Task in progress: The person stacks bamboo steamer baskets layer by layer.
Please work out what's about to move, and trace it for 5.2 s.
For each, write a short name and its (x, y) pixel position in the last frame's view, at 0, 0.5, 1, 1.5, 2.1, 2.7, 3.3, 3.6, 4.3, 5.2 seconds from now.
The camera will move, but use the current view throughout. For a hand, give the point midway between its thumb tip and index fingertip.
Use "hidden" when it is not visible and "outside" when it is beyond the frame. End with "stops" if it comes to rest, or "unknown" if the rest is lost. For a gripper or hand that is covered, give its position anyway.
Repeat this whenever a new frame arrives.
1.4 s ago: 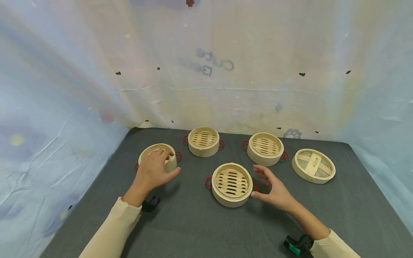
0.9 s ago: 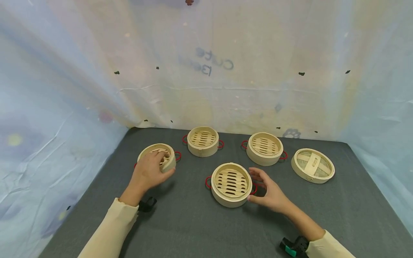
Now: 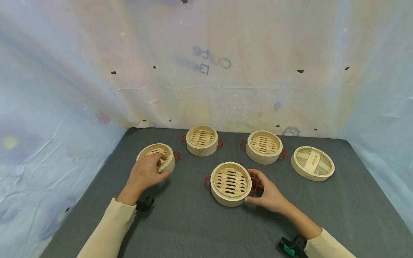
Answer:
bamboo steamer basket with red handles: (156, 160) (156, 159) (157, 159) (156, 159) (155, 157) (160, 155) (172, 152) (181, 153) (201, 157) (217, 161)
left hand: (164, 167) (160, 170) (160, 169) (160, 169) (158, 166) (162, 165) (173, 164) (182, 166) (201, 170) (217, 175)
right hand: (243, 185) (242, 185) (241, 184) (240, 183) (238, 184) (236, 183) (236, 181) (236, 179) (238, 179) (239, 178)

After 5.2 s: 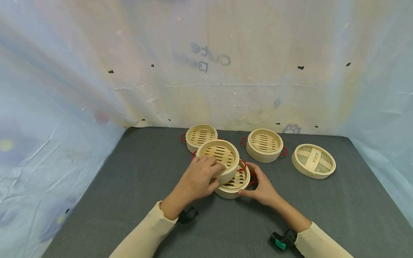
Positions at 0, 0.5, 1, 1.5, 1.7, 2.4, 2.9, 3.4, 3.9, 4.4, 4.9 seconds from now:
bamboo steamer basket with red handles: (217, 161) (224, 165) (227, 166) (231, 168) stops
bamboo steamer basket with red handles: (231, 178) (232, 183) (233, 187) (234, 191) (234, 192) (234, 192) (234, 192) (232, 191) stops
left hand: (218, 175) (224, 178) (229, 179) (232, 180) (233, 181) (232, 183) (232, 184) (232, 177) (218, 158) (210, 146) (206, 142)
right hand: (240, 177) (240, 178) (241, 178) (241, 178) (241, 178) (242, 178) (242, 178) (243, 178) (245, 173) (242, 170) (241, 169)

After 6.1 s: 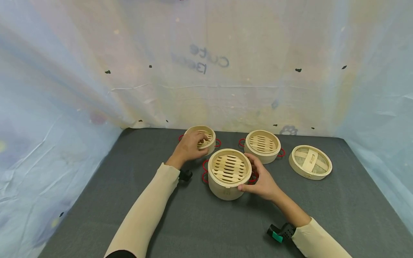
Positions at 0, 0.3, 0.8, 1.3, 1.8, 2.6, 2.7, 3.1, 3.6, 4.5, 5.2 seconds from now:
bamboo steamer basket with red handles: (200, 140) (200, 140) (200, 140) (200, 141) (199, 137) (197, 134) (197, 134) (200, 139) (206, 144) (221, 150) (229, 154)
left hand: (204, 145) (204, 147) (203, 148) (203, 146) (202, 144) (199, 143) (199, 144) (202, 150) (208, 156) (223, 163) (232, 168)

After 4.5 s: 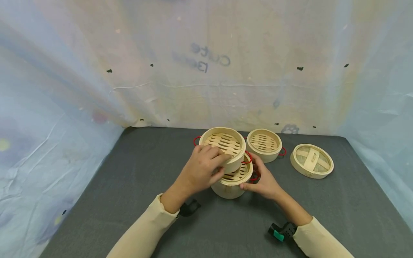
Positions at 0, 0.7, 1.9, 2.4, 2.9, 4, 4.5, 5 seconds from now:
bamboo steamer basket with red handles: (222, 150) (231, 154) (234, 159) stops
left hand: (224, 162) (234, 167) (238, 174) stops

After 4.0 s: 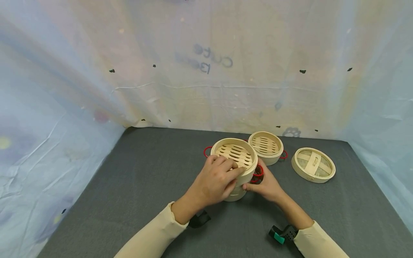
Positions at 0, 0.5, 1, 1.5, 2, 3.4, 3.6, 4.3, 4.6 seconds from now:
left hand: (239, 175) (240, 175) (239, 175) (228, 165) (213, 157) (213, 165) stops
right hand: (243, 170) (244, 170) (244, 170) (245, 169) (270, 160) (257, 153) stops

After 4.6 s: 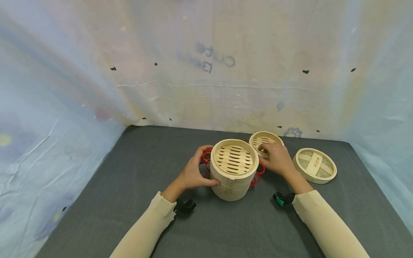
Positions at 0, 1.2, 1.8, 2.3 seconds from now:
bamboo steamer basket with red handles: (267, 147) (268, 147) (269, 143) (270, 137)
left hand: (214, 164) (216, 156) stops
right hand: (257, 154) (258, 152) (261, 148) (264, 143)

